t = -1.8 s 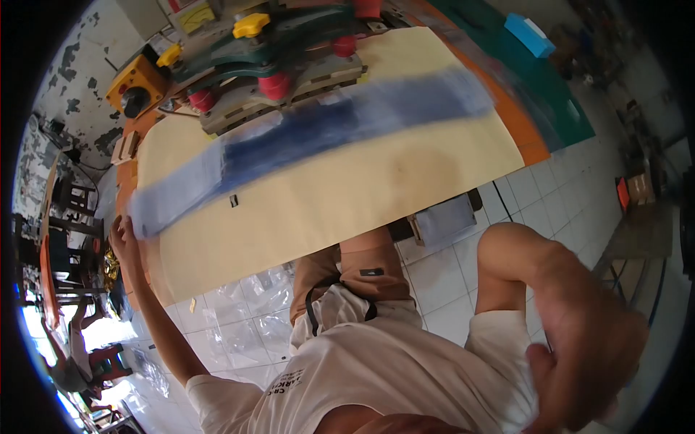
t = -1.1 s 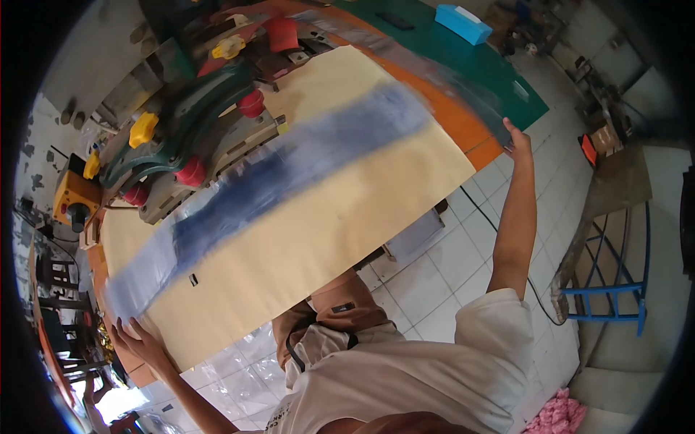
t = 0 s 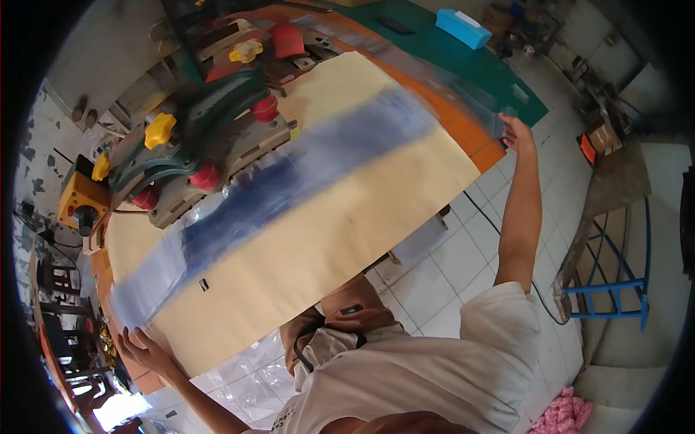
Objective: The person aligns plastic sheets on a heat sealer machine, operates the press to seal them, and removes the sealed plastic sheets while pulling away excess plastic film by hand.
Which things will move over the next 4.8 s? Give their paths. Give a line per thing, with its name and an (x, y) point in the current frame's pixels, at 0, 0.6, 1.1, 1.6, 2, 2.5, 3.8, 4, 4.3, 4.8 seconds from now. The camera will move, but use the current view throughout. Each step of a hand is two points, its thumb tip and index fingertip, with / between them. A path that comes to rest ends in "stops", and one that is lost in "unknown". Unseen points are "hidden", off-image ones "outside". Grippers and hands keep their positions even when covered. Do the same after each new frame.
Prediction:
long clear plastic sheet: (418, 69) (415, 66) (414, 64) (448, 46) (429, 25) outside (578, 143) (578, 211) (439, 262) (275, 260)
left hand: (135, 330)/(124, 329) (135, 332)/(124, 330) (134, 333)/(123, 331) (134, 333)/(125, 331) (134, 333)/(124, 331) (133, 333)/(124, 331) (395, 275)/(407, 254) (376, 301)/(389, 277) (252, 357)/(232, 330) (158, 355)/(146, 340)
right hand: (499, 116)/(503, 123) (498, 119)/(504, 121) (506, 108)/(507, 114) (543, 50)/(545, 55) outside unknown

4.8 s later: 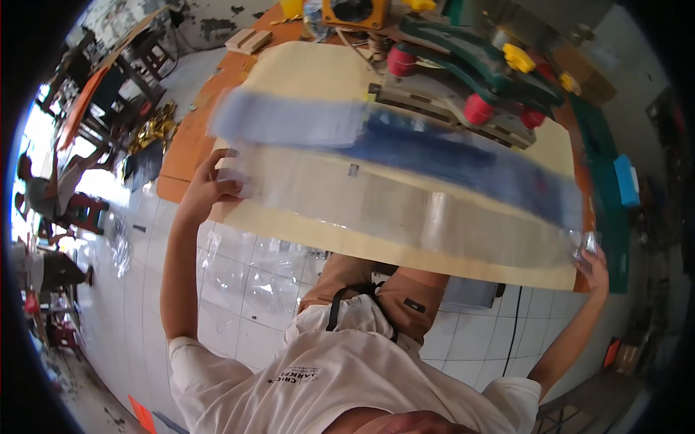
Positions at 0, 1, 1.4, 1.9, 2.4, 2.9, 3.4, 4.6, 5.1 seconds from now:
long clear plastic sheet: (418, 212) (413, 156) (418, 139) (416, 145) (417, 152) (436, 155) hidden hidden hidden
left hand: (238, 179)/(237, 156) (215, 110)/(209, 99) (233, 90)/(226, 80) (240, 94)/(232, 69) (271, 111)/(266, 87) stops
right hand: (587, 249)/(587, 239) (599, 215)/(596, 215) (584, 185)/(582, 187) (572, 182)/(588, 172) (547, 176)/(556, 170) (552, 179)/(570, 171) (600, 229)/(611, 238) (611, 237)/(609, 245) (612, 243)/(619, 262)

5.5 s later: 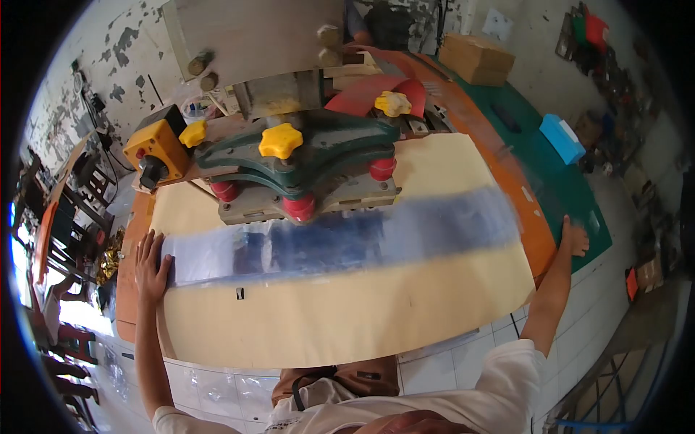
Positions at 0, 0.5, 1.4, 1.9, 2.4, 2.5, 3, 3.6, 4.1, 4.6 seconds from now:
long clear plastic sheet: (505, 152) (519, 168) (608, 72) hidden hidden hidden (363, 345) (294, 247) (295, 236) (309, 236)
left hand: (167, 256)/(159, 237) (165, 260)/(157, 238) (185, 299)/(187, 294) (460, 373)/(477, 325) outside outside (197, 361)/(195, 349) (148, 263)/(143, 241) (152, 243)/(139, 225) (154, 247)/(136, 223)
right hand: (568, 217)/(585, 235) (581, 232)/(582, 231) unknown

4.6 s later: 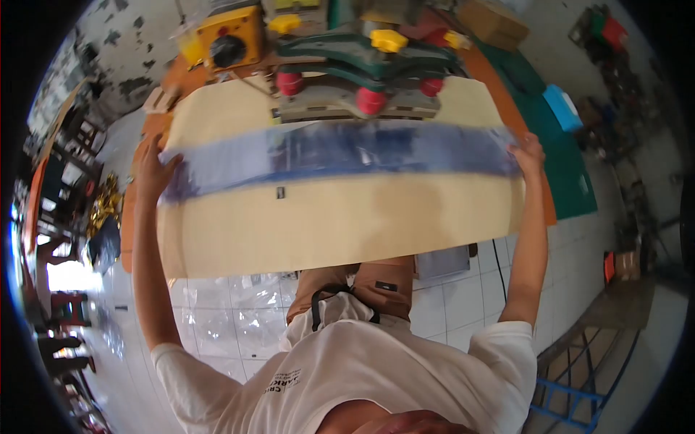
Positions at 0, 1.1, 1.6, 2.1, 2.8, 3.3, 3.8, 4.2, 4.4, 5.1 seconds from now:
stack of long bluish plastic sheets: (342, 150) (347, 134) (352, 130) (350, 132) (365, 138) (377, 157) (399, 149) (388, 148) (382, 158) (375, 168)
left hand: (177, 157)/(159, 132) (186, 166)/(163, 151) (186, 167)/(163, 151) (186, 167)/(165, 150) (331, 252)/(355, 235) (384, 202)/(405, 205) (356, 152)/(359, 148) (323, 143)/(329, 140) (309, 146)/(317, 145) (277, 145)/(279, 137)
right hand: (511, 147)/(526, 135) (493, 148)/(498, 152) (503, 141)/(505, 144) (487, 143)/(491, 142) (564, 125)/(561, 125) (586, 184)/(583, 183) (565, 235)/(563, 231) (580, 245)/(574, 239) (579, 243)/(573, 237) (579, 262)/(573, 251)

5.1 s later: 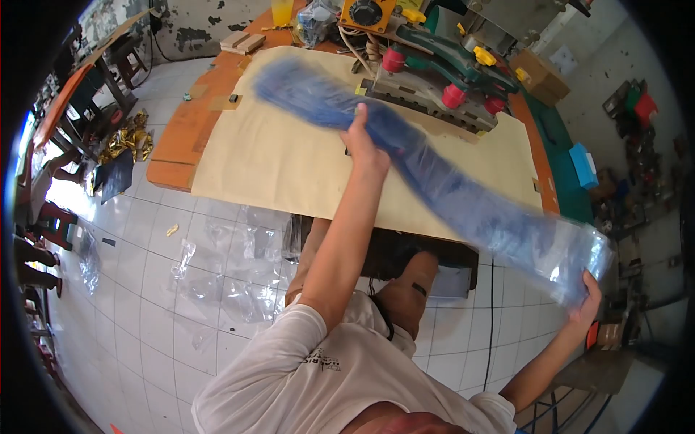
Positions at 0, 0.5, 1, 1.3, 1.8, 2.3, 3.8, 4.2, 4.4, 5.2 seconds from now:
stack of long bluish plastic sheets: (421, 168) (442, 171) (465, 237) (537, 334) (593, 304) (593, 210) (546, 175) (555, 162) (555, 164) (553, 175)
left hand: (365, 107)/(364, 104) (351, 117)/(364, 113) (396, 186)/(408, 177) (539, 269)/(537, 254) (604, 250)/(599, 248) (581, 128)/(574, 123) (555, 112)/(554, 99) (587, 196)/(588, 182) (578, 217)/(580, 204) (544, 219)/(550, 212)
right hand: (589, 273)/(584, 266) (651, 326)/(646, 308) unknown

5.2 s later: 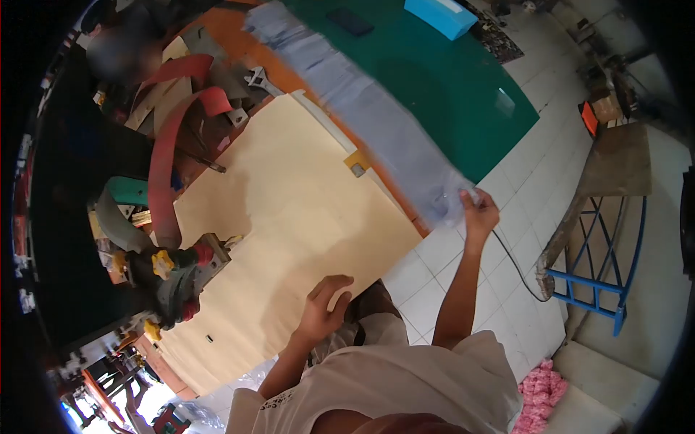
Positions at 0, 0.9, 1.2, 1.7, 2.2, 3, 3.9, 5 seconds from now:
long clear plastic sheet: (371, 122) (403, 260) (344, 206) (263, 342) (265, 288) (270, 351) (266, 335) (250, 304)
left hand: (347, 294)/(350, 281) (325, 382)/(326, 383) (331, 388)/(333, 387) (293, 358)/(255, 358) (268, 349)/(251, 342) (238, 414)/(213, 400) (186, 378)/(176, 373) (169, 353)/(172, 355)
right hand: (462, 192)/(476, 192) (485, 267)/(484, 262) (522, 193)/(559, 128) (277, 352)/(262, 341) (292, 286)/(290, 270) (316, 267)/(328, 235) (398, 239)/(413, 217) (361, 228)/(365, 211)

